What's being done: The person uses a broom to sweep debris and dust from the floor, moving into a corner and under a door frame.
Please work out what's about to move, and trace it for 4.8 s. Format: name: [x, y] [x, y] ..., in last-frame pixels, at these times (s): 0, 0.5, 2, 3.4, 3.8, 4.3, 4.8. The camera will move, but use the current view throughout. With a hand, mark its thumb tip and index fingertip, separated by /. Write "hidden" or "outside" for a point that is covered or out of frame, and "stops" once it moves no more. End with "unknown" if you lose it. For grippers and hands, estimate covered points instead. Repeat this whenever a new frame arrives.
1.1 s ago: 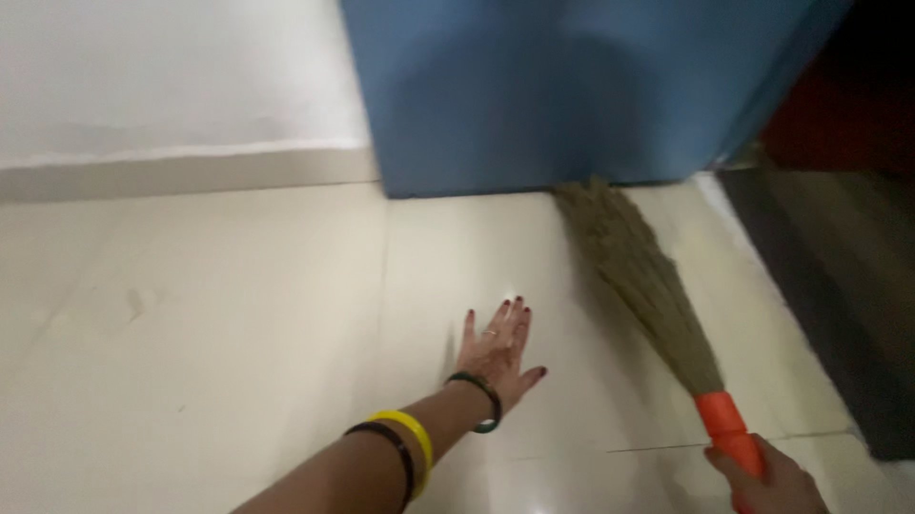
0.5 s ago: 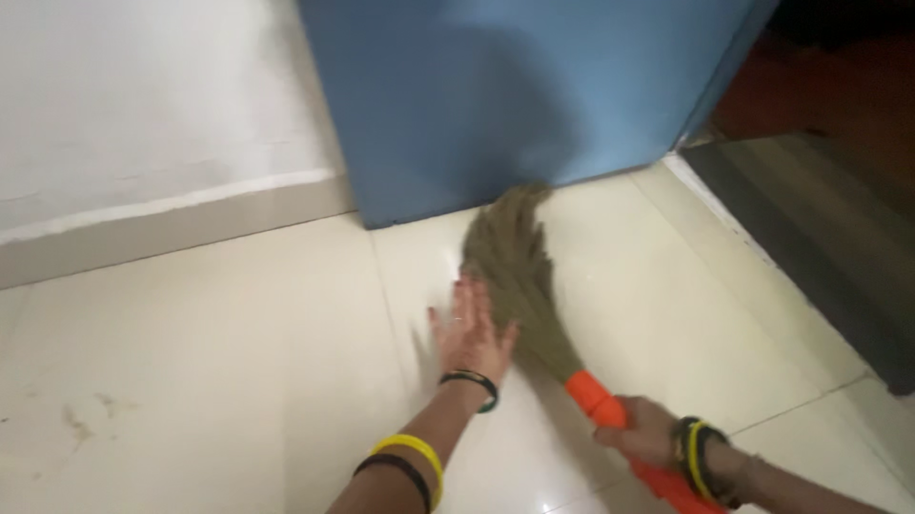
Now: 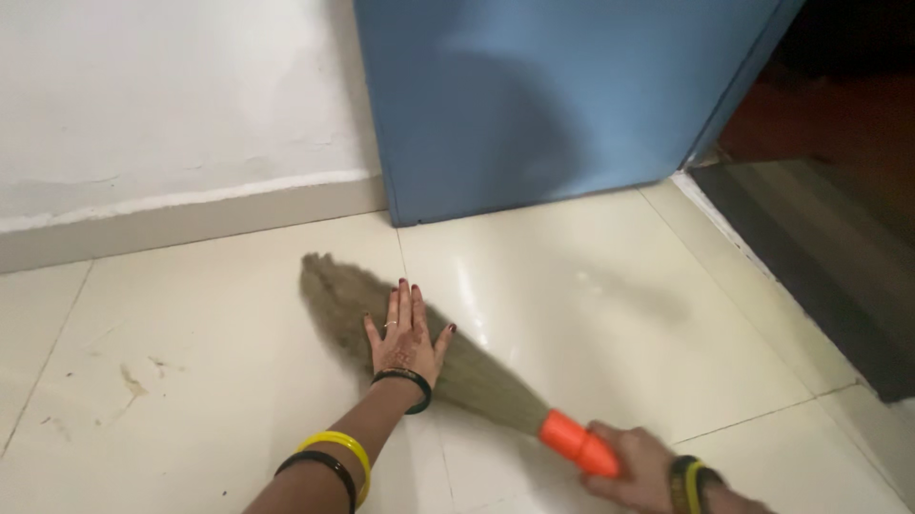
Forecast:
grass broom with orange handle: [486, 388] [669, 366] [581, 349] [334, 338] [363, 292] [380, 291] [371, 291]
blue door: [555, 100] [555, 100] [555, 100] [555, 100] [555, 100] [555, 100] [384, 117]
left hand: [452, 329]/[417, 287] [515, 346]/[486, 296] [561, 362]/[534, 313] [412, 336]/[371, 298] [441, 276]/[397, 240] [479, 225]/[429, 188] [453, 219]/[416, 192]
right hand: [586, 481]/[585, 451] [711, 469]/[720, 469] [599, 439]/[618, 424] [432, 402]/[437, 376] [455, 326]/[463, 299] [470, 327]/[474, 302] [481, 321]/[486, 304]

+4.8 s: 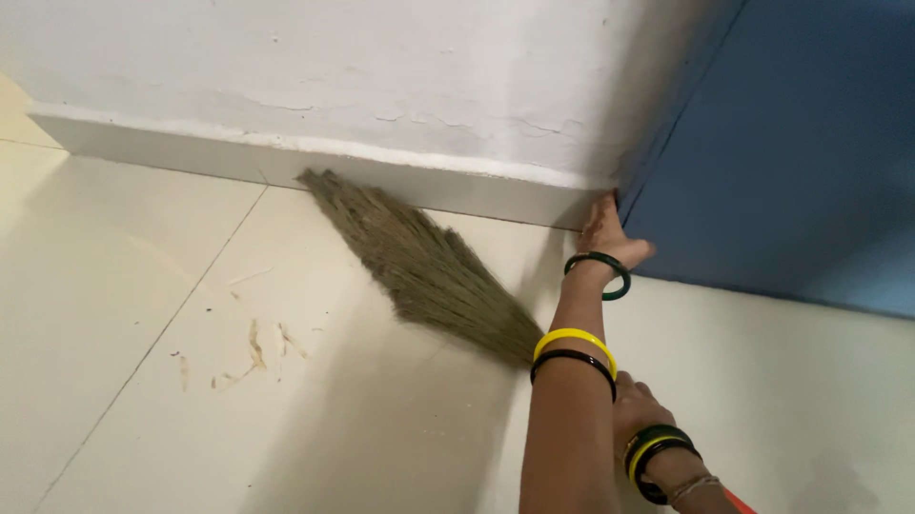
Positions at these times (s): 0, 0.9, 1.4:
grass broom with orange handle: [479, 314] [509, 454] outside
blue door: [793, 164] outside hidden
left hand: [620, 271]/[582, 218] outside/[753, 495] outside
right hand: [607, 412]/[618, 389] outside outside

